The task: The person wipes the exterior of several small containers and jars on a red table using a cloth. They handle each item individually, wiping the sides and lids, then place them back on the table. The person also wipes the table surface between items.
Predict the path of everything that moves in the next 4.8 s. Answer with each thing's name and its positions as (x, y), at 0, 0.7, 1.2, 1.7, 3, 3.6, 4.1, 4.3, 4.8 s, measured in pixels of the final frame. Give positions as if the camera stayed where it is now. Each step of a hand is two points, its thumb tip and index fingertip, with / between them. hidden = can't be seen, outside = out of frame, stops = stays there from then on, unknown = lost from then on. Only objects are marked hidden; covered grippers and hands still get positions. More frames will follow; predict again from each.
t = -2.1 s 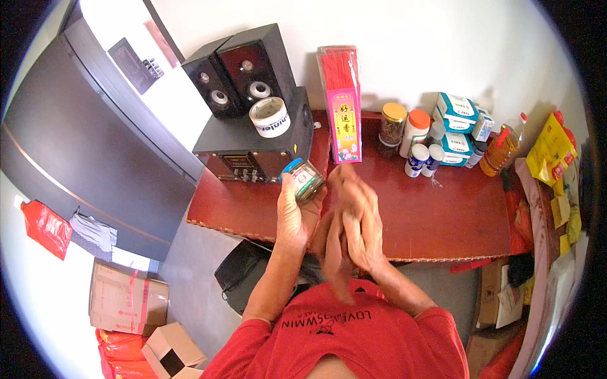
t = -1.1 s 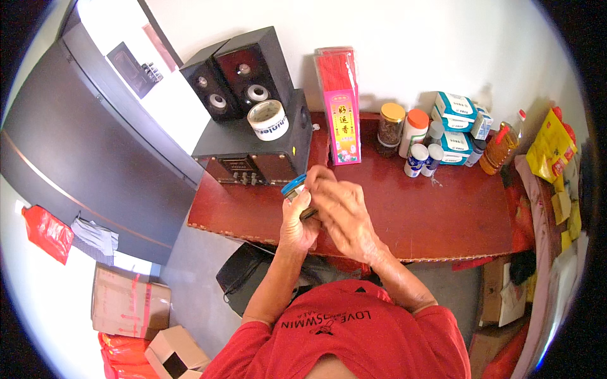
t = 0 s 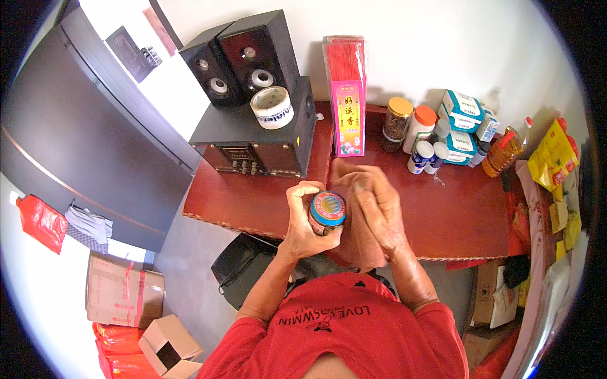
small glass jar with blue lid: (326, 212) (297, 184) (315, 179) (235, 123) (236, 113) stops
brown wiping cloth: (356, 216) (320, 209) (334, 231) (362, 235) (328, 214) (439, 243) (413, 270) (345, 233) (291, 193)
left hand: (340, 225)/(317, 190) (290, 183)/(289, 167) (328, 186)/(298, 158) (248, 124)/(227, 111) (247, 233)/(237, 220) (330, 296)/(323, 287) (312, 338)/(304, 330) (280, 349)/(273, 342) (221, 364)/(218, 358)
right hand: (355, 190)/(346, 183) (322, 209)/(326, 178) (338, 198)/(327, 186) (361, 215)/(354, 210) (324, 229)/(324, 211) (430, 262)/(434, 241) (411, 261)/(408, 249) (344, 231)/(344, 217) (280, 194)/(284, 177)

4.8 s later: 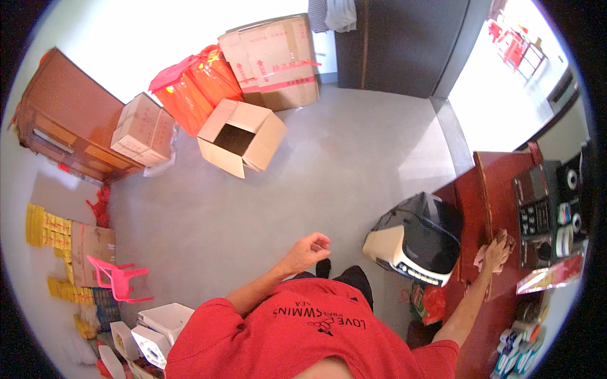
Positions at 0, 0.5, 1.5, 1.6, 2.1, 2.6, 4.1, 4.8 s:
brown wiping cloth: (496, 249) (501, 231) (511, 168) (515, 170) (523, 169) hidden (565, 145) hidden
left hand: (330, 253)/(330, 243) (354, 192)/(356, 185) (425, 101)/(427, 102) (434, 99)/(436, 100) (471, 93)/(472, 96) (489, 86)/(489, 90) (560, 142)/(560, 143) (574, 155)/(573, 157)
right hand: (496, 241)/(506, 238) (501, 222)/(508, 219) (501, 169)/(511, 165) (505, 170)/(515, 166) (514, 170)/(524, 166) (473, 164)/(477, 174) (569, 150)/(568, 151) unknown

